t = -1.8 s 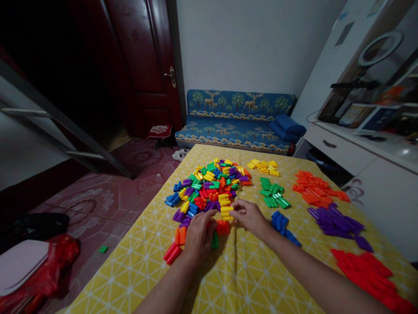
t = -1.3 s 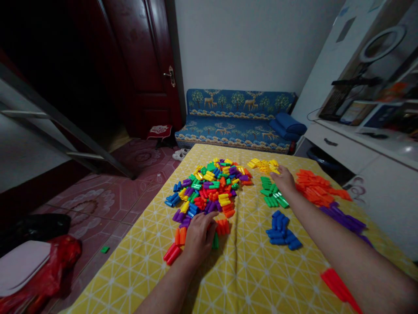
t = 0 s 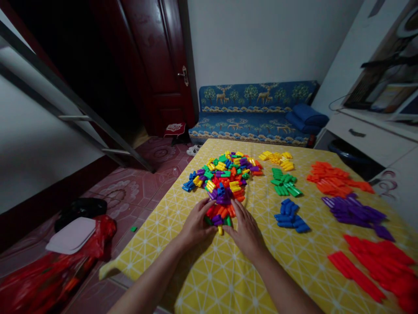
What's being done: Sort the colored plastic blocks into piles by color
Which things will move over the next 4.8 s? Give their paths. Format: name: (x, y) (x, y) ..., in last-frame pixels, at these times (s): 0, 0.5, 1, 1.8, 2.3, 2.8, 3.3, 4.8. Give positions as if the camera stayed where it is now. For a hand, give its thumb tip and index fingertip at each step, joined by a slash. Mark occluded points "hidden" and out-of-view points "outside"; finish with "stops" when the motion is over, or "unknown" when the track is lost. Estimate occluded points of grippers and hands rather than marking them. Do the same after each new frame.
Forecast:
red plastic block: (211, 211) hidden hidden hidden (199, 221) stops
blue plastic block: (222, 192) (233, 194) (237, 195) (243, 198) (244, 208) (238, 207) (232, 204) (246, 207)
blue plastic block: hidden hidden hidden hidden hidden hidden (192, 185) (234, 204)
left hand: (216, 227)/(216, 201) (225, 206)/(231, 189) (223, 206)/(232, 192) (228, 198)/(230, 194) (233, 203)/(236, 202) (237, 208)/(240, 199) (195, 188)/(191, 176) (235, 209)/(239, 200)
right hand: (227, 224)/(232, 200) (235, 220)/(238, 200) (237, 219)/(238, 200) (237, 211)/(237, 198) (245, 211)/(246, 202) (245, 214)/(241, 204) (239, 214)/(235, 205) (251, 207)/(247, 203)

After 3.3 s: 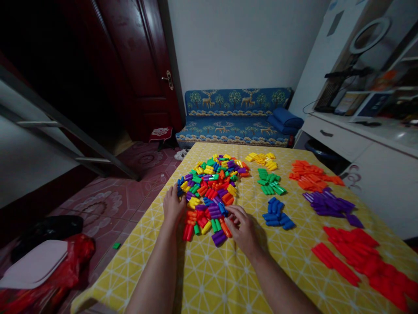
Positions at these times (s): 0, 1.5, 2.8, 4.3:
blue plastic block: (221, 208) (235, 210) (232, 215) hidden
blue plastic block: (180, 191) (224, 208) (218, 213) (232, 213)
left hand: (183, 194)/(179, 182) (225, 212)/(228, 203) (218, 216)/(229, 203) (227, 215)/(228, 204)
right hand: (229, 218)/(225, 209) (240, 209)/(236, 205) (239, 218)/(227, 210) (238, 215)/(232, 209)

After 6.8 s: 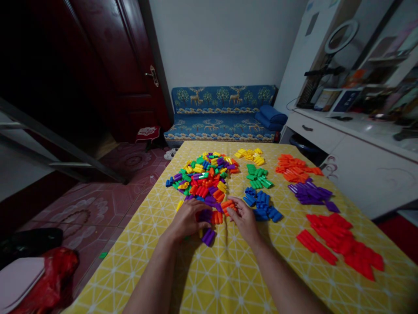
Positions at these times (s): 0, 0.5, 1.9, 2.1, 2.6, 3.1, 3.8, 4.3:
orange plastic block: (229, 208) (238, 202) (280, 169) stops
purple plastic block: (212, 201) (211, 201) (211, 200) (214, 202) (236, 202) (259, 200) (294, 197) (294, 197)
purple plastic block: hidden (219, 208) (219, 208) (219, 208) (219, 208) (219, 208) (219, 208) (227, 203)
left hand: (212, 227)/(213, 210) (206, 203)/(210, 202) (207, 205)/(211, 196) (211, 206)/(210, 199) (219, 215)/(219, 206) (219, 214)/(220, 207) (210, 211)/(217, 204) (207, 206)/(215, 198)
right hand: (227, 208)/(227, 199) (237, 201)/(239, 196) (278, 170)/(286, 165) (254, 183)/(255, 178) (238, 202)/(238, 197) unknown

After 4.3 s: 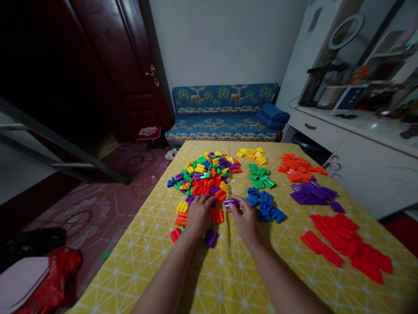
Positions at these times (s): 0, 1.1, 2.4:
purple plastic block: (230, 203) (306, 191) hidden
purple plastic block: hidden (213, 203) (233, 205)
left hand: (209, 207)/(217, 198) (208, 207)/(215, 197) (218, 208)/(221, 205)
right hand: (233, 202)/(232, 195) (299, 188)/(313, 185) (232, 206)/(232, 203)

